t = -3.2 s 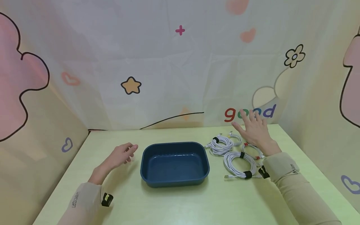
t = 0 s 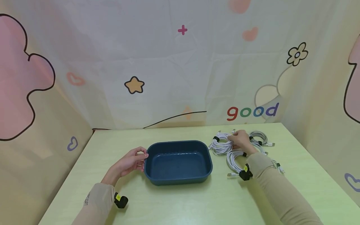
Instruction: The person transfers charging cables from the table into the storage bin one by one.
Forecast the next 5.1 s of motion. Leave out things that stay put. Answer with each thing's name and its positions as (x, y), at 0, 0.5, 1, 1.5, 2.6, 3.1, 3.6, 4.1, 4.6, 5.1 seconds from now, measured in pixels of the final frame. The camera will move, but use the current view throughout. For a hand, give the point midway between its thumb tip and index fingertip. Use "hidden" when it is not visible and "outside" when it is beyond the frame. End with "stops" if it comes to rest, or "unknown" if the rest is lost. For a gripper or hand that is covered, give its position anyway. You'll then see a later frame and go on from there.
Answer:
thick white cable coil with one black strap: (222, 143) (221, 141) (221, 137) (215, 135) (192, 143) (183, 147) (172, 153) (168, 157) (165, 159) (166, 164)
right hand: (228, 137) (227, 134) (227, 130) (221, 128) (199, 134) (190, 137) (180, 143) (176, 147) (174, 149) (182, 140)

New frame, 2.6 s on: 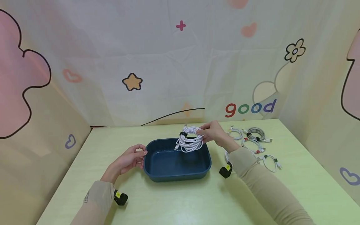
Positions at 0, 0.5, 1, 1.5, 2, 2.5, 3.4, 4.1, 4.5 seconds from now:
thick white cable coil with one black strap: (191, 139) (182, 143) (171, 150) (167, 154) (164, 156) (165, 161) stops
right hand: (198, 130) (189, 134) (179, 140) (174, 144) (173, 146) (180, 136) (216, 123) (233, 134) (235, 143)

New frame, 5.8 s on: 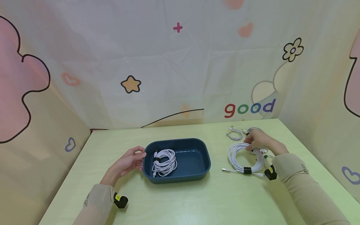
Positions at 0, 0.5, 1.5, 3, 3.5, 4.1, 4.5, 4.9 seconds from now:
large white cable coil with two black straps: (246, 158) (243, 157) (235, 146) (204, 146) (196, 148) (190, 153) (189, 154) (189, 160)
right hand: (242, 144) (242, 145) (237, 138) (208, 137) (202, 138) (195, 141) stops

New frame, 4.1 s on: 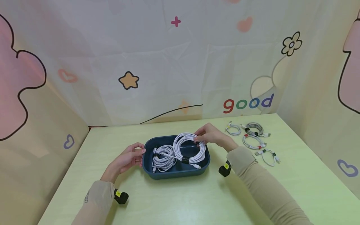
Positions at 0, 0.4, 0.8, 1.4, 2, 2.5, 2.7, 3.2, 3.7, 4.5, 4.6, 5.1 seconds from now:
large white cable coil with two black straps: (190, 148) (189, 149) (189, 156) stops
white cable with red ties: (253, 142) (253, 142) (253, 142) (253, 142) (253, 142) (250, 144) (248, 144) (243, 141) (238, 136) (231, 135) (230, 134) (223, 134)
right hand: (194, 136) (194, 137) (194, 135) (235, 126) (253, 138) (252, 136) (250, 136) (244, 136) (240, 133) (233, 131) (231, 131) (225, 130)

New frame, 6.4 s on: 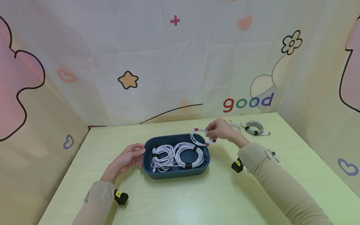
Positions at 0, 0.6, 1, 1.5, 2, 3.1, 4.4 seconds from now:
white cable with red ties: (202, 137) (192, 145) (190, 153) stops
small white cable with yellow tie: (235, 128) (235, 128) (235, 128) (235, 128) (233, 128) (234, 134) (224, 130)
right hand: (206, 132) (197, 138) (209, 126) (238, 126) (237, 130) (238, 131) (228, 126)

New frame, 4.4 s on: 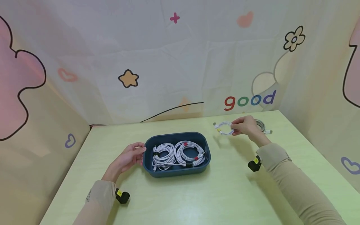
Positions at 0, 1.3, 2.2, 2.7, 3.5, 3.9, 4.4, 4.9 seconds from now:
small white cable with yellow tie: (225, 128) (205, 135) (194, 150) stops
short white cable loop with dark ties: (271, 154) (271, 154) (271, 154) (271, 154) (270, 155) (266, 153) (255, 149) (247, 146)
right hand: (229, 125) (209, 129) (211, 129) (247, 127) (264, 146) (262, 144) (254, 140) (246, 137)

